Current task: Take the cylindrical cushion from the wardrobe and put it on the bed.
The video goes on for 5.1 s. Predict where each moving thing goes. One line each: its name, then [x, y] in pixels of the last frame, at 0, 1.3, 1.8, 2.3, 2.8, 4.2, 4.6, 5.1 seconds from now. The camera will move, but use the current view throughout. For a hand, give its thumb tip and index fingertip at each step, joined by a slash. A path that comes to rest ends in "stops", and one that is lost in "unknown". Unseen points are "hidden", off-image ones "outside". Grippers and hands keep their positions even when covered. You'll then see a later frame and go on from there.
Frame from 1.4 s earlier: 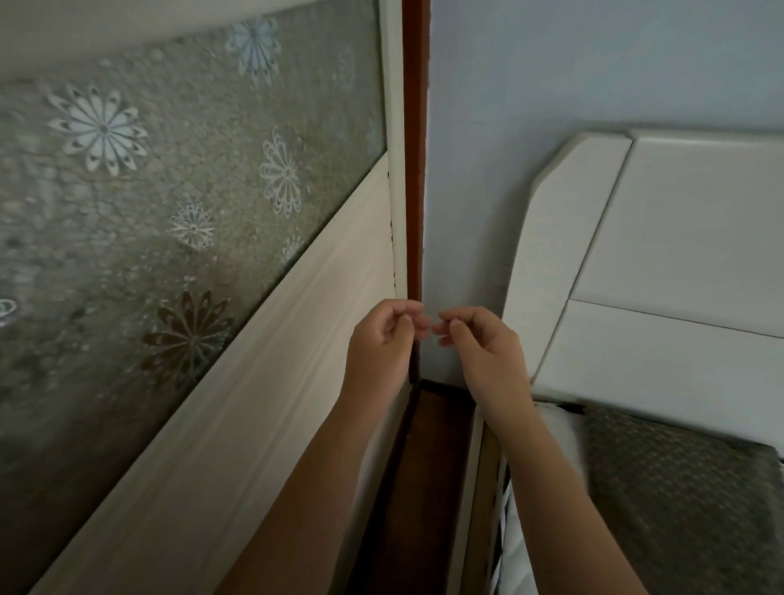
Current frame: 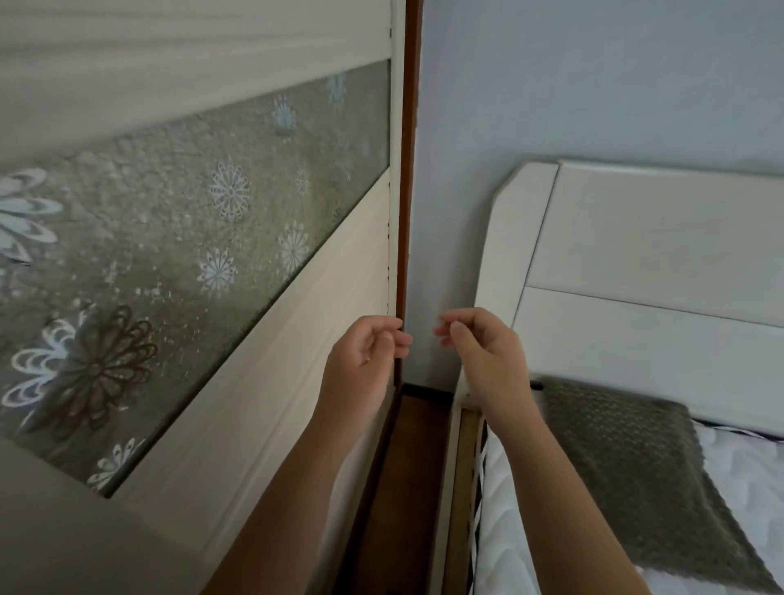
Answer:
left hand: [389, 328]/[408, 321] [249, 508]/[277, 505] outside outside outside outside outside outside
right hand: [450, 319]/[436, 312] [348, 451]/[320, 448] outside outside outside outside outside outside

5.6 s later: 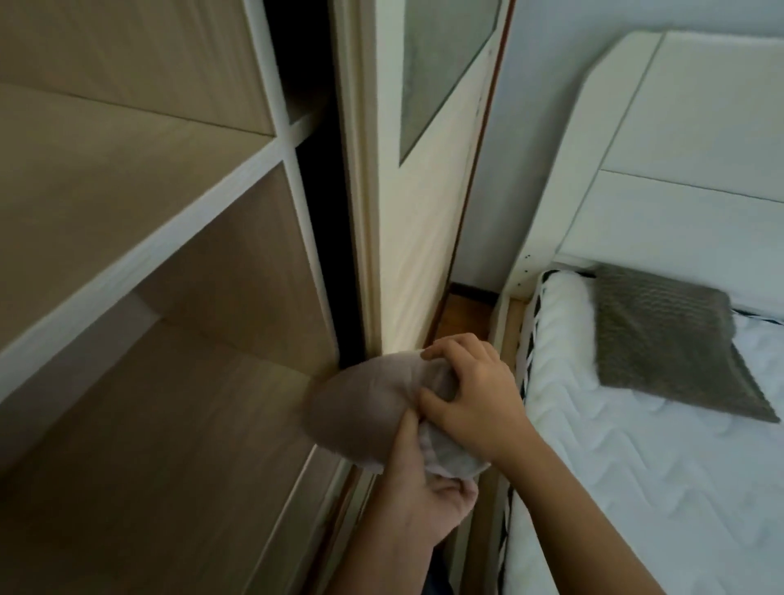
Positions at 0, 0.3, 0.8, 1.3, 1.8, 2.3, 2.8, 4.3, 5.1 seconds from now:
light gray cylindrical cushion: [382, 411] [563, 404] outside outside outside outside hidden hidden hidden
left hand: [428, 402]/[463, 429] [515, 415]/[551, 443] [669, 352]/[662, 359] [756, 364]/[727, 339] outside outside unknown
right hand: [414, 386]/[418, 352] [506, 388]/[507, 357] [667, 321]/[716, 289] outside outside outside unknown

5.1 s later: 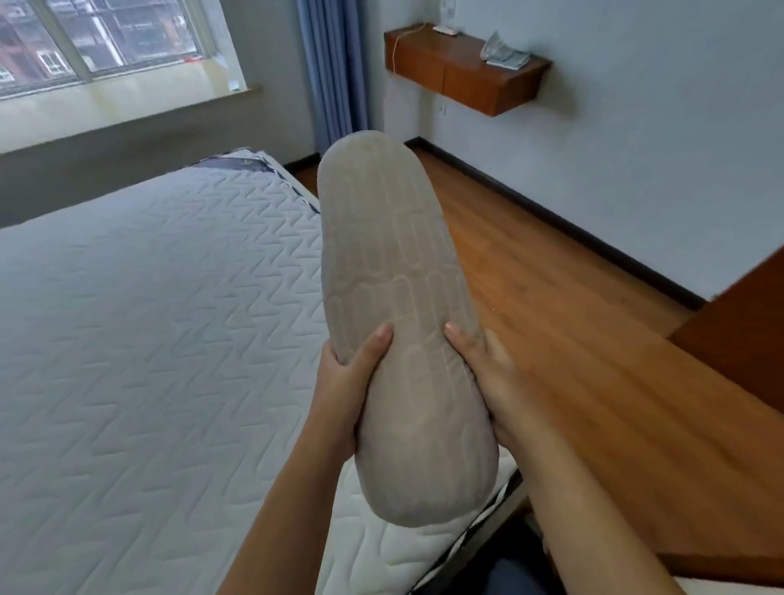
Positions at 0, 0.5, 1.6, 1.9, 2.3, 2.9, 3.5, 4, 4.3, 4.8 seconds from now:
light gray cylindrical cushion: [404, 321] [537, 218] [611, 185] [632, 144] [599, 120] [444, 67] [364, 32] [276, 26] [237, 17] [184, 8]
left hand: [393, 330]/[372, 321] [552, 208]/[499, 231] [631, 168]/[577, 196] [653, 125]/[602, 155] [615, 104]/[574, 129] [444, 44]/[422, 69] [359, 20]/[351, 38] [270, 16]/[266, 33] [229, 5]/[227, 27] outside/[175, 14]
right hand: [439, 328]/[437, 319] [570, 202]/[544, 210] [640, 164]/[607, 176] [651, 128]/[622, 139] [619, 103]/[589, 120] [454, 52]/[445, 65] [373, 16]/[367, 32] [282, 11]/[278, 26] outside/[238, 19] outside/[184, 12]

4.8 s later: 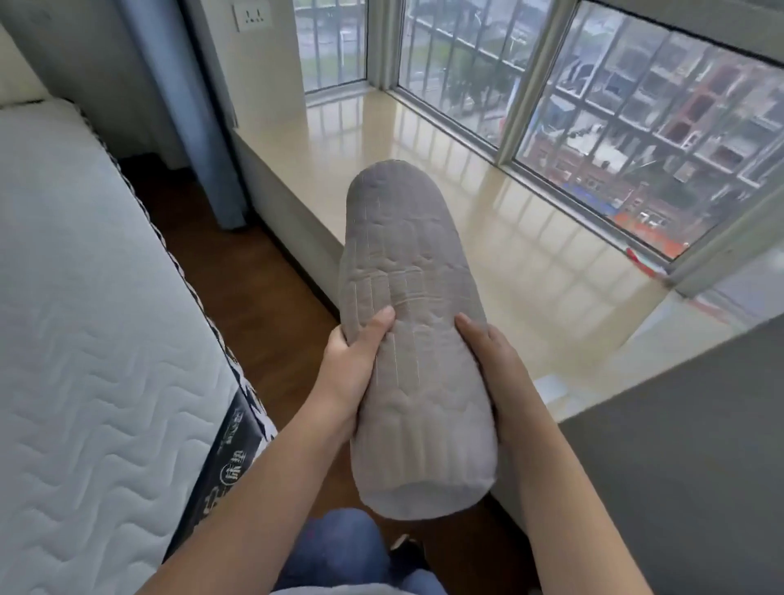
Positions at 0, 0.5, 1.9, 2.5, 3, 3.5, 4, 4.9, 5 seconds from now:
light gray cylindrical cushion: [413, 335] [295, 215] [40, 61] outside outside outside outside outside outside
left hand: [395, 309]/[387, 314] [261, 167]/[256, 191] outside/[4, 34] outside outside outside outside outside outside
right hand: [451, 319]/[439, 323] [300, 161]/[302, 177] outside/[32, 10] outside outside outside outside outside outside

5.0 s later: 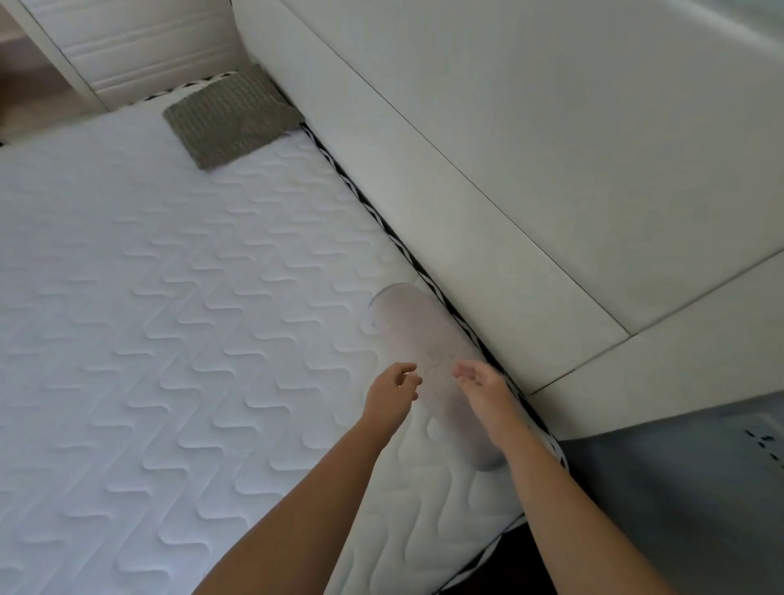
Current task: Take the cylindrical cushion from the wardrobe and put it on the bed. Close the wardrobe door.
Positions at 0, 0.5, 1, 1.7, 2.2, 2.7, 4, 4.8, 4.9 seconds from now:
left hand: [414, 375]/[419, 366] [334, 432]/[348, 427] outside unknown
right hand: [459, 379]/[451, 364] [417, 408]/[411, 396] outside outside unknown

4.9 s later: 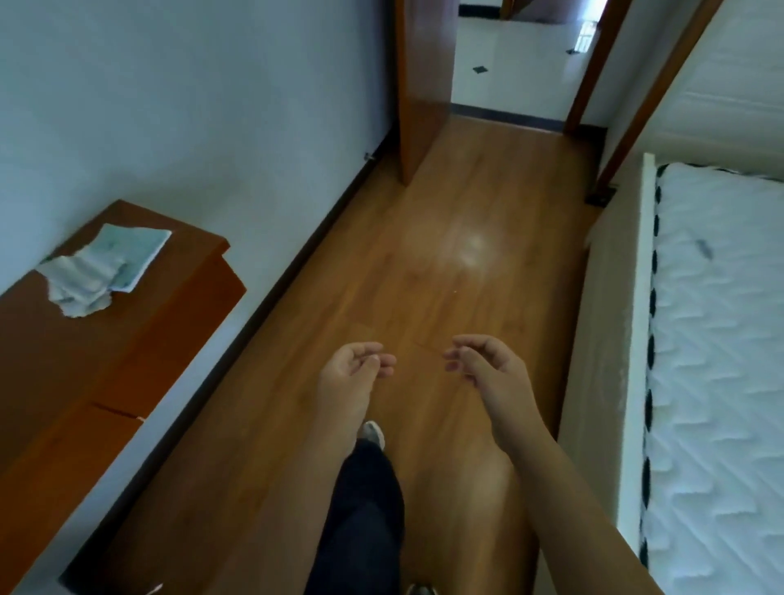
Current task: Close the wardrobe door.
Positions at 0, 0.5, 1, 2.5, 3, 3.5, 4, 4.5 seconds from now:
left hand: [372, 359]/[382, 348] [453, 124]/[462, 118] [595, 35]/[604, 29] outside outside outside outside outside
right hand: [455, 348]/[447, 343] [508, 117]/[502, 109] [634, 40]/[630, 37] outside outside outside outside outside

